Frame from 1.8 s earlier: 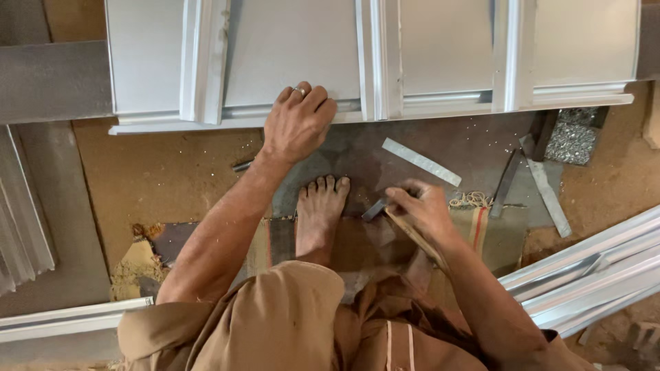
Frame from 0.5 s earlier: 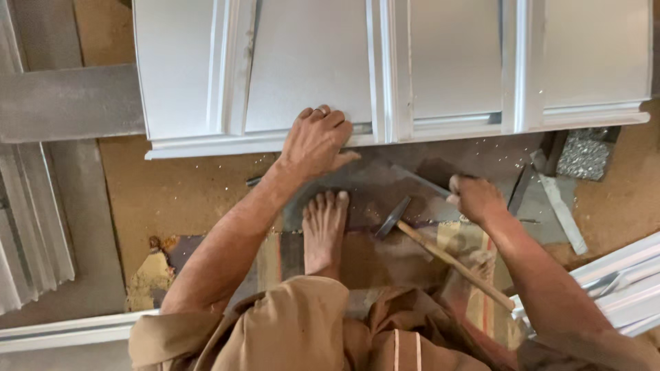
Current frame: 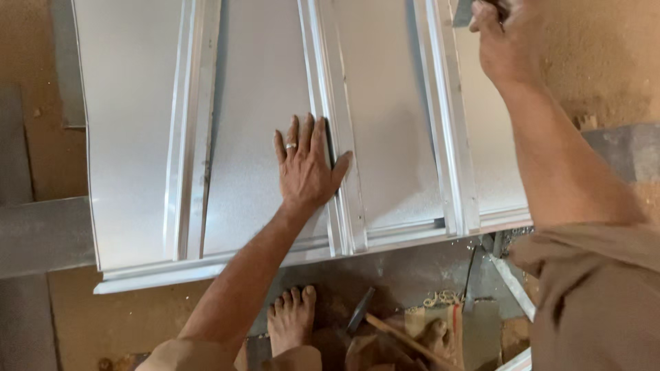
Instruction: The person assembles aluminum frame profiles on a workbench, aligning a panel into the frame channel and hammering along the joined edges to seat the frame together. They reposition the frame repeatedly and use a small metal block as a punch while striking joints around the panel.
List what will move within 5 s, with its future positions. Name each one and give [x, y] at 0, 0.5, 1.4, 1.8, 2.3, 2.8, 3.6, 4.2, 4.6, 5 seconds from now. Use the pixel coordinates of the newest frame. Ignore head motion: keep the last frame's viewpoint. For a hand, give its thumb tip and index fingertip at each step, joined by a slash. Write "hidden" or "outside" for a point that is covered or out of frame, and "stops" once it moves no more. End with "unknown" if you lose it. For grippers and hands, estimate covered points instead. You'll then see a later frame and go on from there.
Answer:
wooden-handled hammer: [400, 338] [400, 338] [401, 327] [399, 326] [379, 252] [361, 267] [410, 286] [419, 338] [434, 359] [434, 359]
flat metal strip: [463, 12] [371, 26] [393, 272] [393, 272] [393, 272] [393, 272] [393, 272] [393, 272] [393, 272] [404, 263]
ribbed aluminum profile: [194, 129] [194, 129] [194, 129] [194, 129] [194, 129] [194, 129] [194, 129] [218, 149] [247, 150] [233, 165]
left hand: [346, 157]/[315, 119] [350, 156]/[324, 123] [339, 236]/[334, 175] [343, 229]/[334, 161] [347, 230]/[339, 164] [348, 230]/[340, 162] [352, 230]/[345, 160] [270, 133]/[237, 104] [256, 160]/[209, 142] [219, 231]/[242, 203]
right hand: [474, 4]/[472, 12] [421, 14]/[407, 12] [418, 333]/[426, 299] [420, 336]/[429, 327] [397, 265]/[409, 268] [393, 268]/[407, 271] [453, 282]/[439, 286] [434, 336]/[445, 344] [429, 269]/[435, 251] [427, 268]/[433, 259]

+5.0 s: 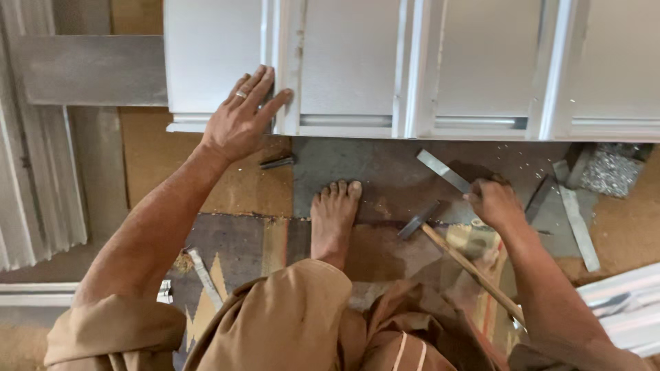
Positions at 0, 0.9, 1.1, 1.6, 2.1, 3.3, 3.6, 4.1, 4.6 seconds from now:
wooden-handled hammer: [465, 265] [465, 265] [465, 265] [465, 265] [465, 265] [465, 265] [465, 265] [462, 251] [435, 128]
flat metal strip: [450, 175] [509, 57] [455, 83] [445, 89] [432, 167] stops
framed sheet metal panel: [415, 67] [415, 67] [415, 67] [415, 67] [415, 67] [426, 91] [432, 95] [446, 98] [446, 98]
ribbed aluminum profile: [280, 64] [390, 68] [393, 76] [394, 84] [391, 28] [420, 91] [404, 91] [398, 51] [398, 51]
left hand: [265, 117]/[292, 86] [376, 138]/[392, 75] [377, 140]/[395, 74] [382, 138]/[397, 75] [383, 136]/[394, 73] [376, 96]/[396, 68] [364, 103]/[390, 73] [392, 130]/[384, 90] [391, 123]/[387, 88]
right hand: [464, 199]/[473, 191] [528, 75]/[524, 73] [507, 88]/[499, 85] [503, 93]/[490, 90] [512, 166]/[501, 155] [404, 106]/[409, 112] [414, 122]/[422, 123] [453, 257]/[465, 250] [448, 151]/[465, 160]

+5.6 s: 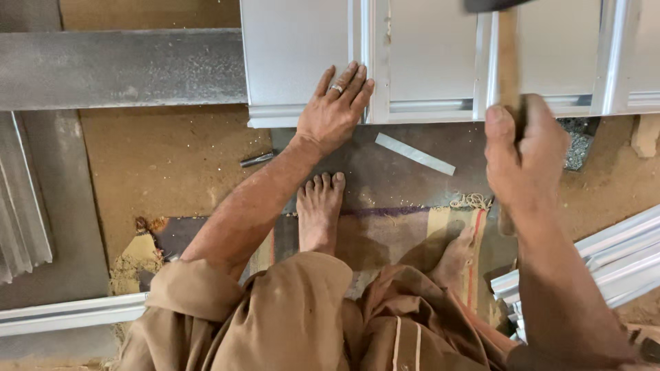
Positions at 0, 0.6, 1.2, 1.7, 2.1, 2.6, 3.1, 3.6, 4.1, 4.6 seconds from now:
wooden-handled hammer: [508, 88] [424, 229] [434, 252] [434, 252] [434, 252] [434, 252] [427, 228] [428, 77] [424, 84] [419, 118]
framed sheet metal panel: [454, 60] [478, 40] [477, 46] [456, 41] [412, 36] [414, 53] [436, 33] [418, 67] stops
left hand: [354, 107]/[368, 80] [353, 104]/[366, 79] [302, 125]/[316, 94] [305, 100]/[307, 97] [318, 72]/[319, 67] [306, 103]/[312, 101] [318, 126]/[317, 108] [360, 125]/[361, 38] stops
right hand: [500, 110]/[492, 127] [436, 236]/[440, 230] [561, 151]/[565, 149] [476, 155]/[473, 147] [363, 99]/[368, 102] [391, 130]/[392, 137] [430, 242]/[437, 236] [425, 104]/[416, 116] [425, 111]/[431, 114] [416, 145]/[429, 140]

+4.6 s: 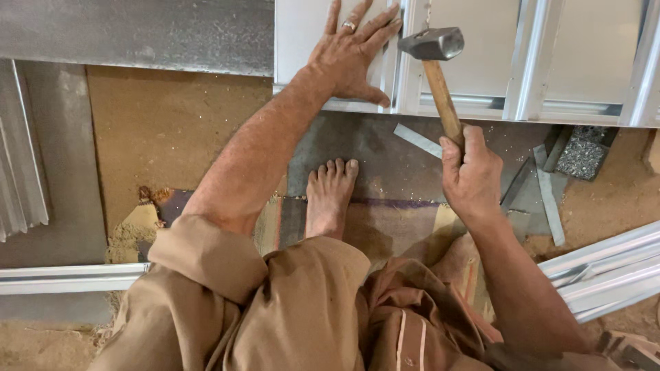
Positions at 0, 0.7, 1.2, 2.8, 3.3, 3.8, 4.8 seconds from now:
wooden-handled hammer: [445, 108] [457, 111] [423, 112] [468, 237] stops
framed sheet metal panel: [472, 60] [472, 60] [472, 60] outside outside outside outside
small steel punch: [266, 143] [266, 143] [266, 143] [266, 143] [266, 143] [277, 150] [481, 46]
left hand: [382, 111]/[398, 21] [383, 111]/[398, 20] [383, 107]/[398, 17] [431, 42]/[421, 23] [333, 41]/[320, 28] [280, 157]/[281, 141] [474, 44]/[484, 27]
right hand: [440, 136]/[453, 132] [455, 135]/[441, 147] [434, 130]/[440, 142] [549, 171]/[564, 169] unknown

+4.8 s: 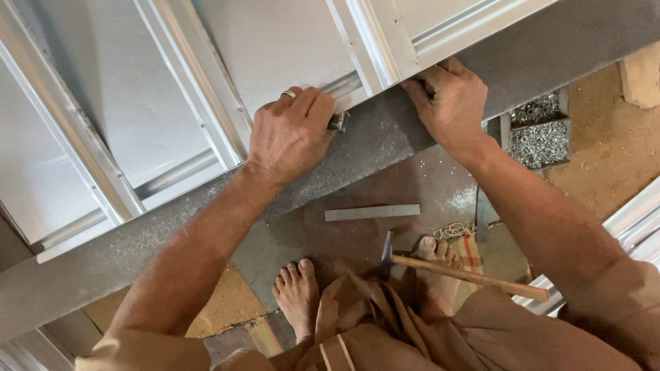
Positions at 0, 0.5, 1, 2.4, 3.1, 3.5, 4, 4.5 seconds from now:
wooden-handled hammer: [459, 275] [459, 275] [451, 258] outside [433, 260] [453, 279] stops
framed sheet metal panel: [242, 82] [238, 93] [193, 93] [193, 93] [193, 93] [211, 103] [191, 110] [182, 108]
small steel punch: [336, 122] [342, 122] [417, 31] [412, 32] [348, 37] [326, 110] stops
left hand: [328, 124]/[319, 116] [334, 122]/[323, 114] [414, 52]/[408, 25] [413, 55]/[405, 32] [363, 32]/[350, 34] [336, 114]/[317, 108] stops
right hand: [406, 82]/[412, 73] [431, 154]/[443, 148] [475, 272]/[486, 261] [626, 120]/[603, 145] [455, 259]/[456, 274] [460, 196]/[456, 194] [413, 127]/[406, 124] [376, 87]/[380, 80]

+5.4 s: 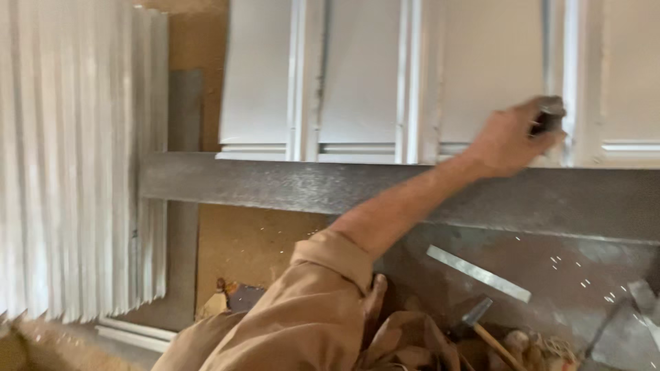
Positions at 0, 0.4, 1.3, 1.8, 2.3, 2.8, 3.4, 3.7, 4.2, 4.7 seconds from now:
wooden-handled hammer: [495, 345] outside outside outside [627, 278] outside outside outside outside [508, 365]
framed sheet metal panel: [443, 80] [443, 80] [443, 80] [443, 80] [443, 80] [424, 91] [383, 122] [369, 123] [379, 126] [407, 126]
small steel punch: [547, 116] [570, 144] [557, 119] [566, 129] [565, 138] [390, 161] [396, 161] [390, 156] [390, 154] [392, 129]
left hand: [570, 129]/[563, 102] [569, 159]/[573, 134] [568, 142]/[547, 133] [572, 148]/[559, 133] [568, 147]/[556, 128] [398, 169]/[390, 154] [390, 169]/[386, 151] [386, 165]/[379, 146] [388, 165]/[381, 148] [409, 141]/[399, 133]
right hand: [500, 331]/[515, 333] outside outside outside [613, 324]/[615, 338] outside [450, 222]/[447, 219] [445, 172]/[450, 168] [445, 164]/[456, 162] outside/[515, 363]

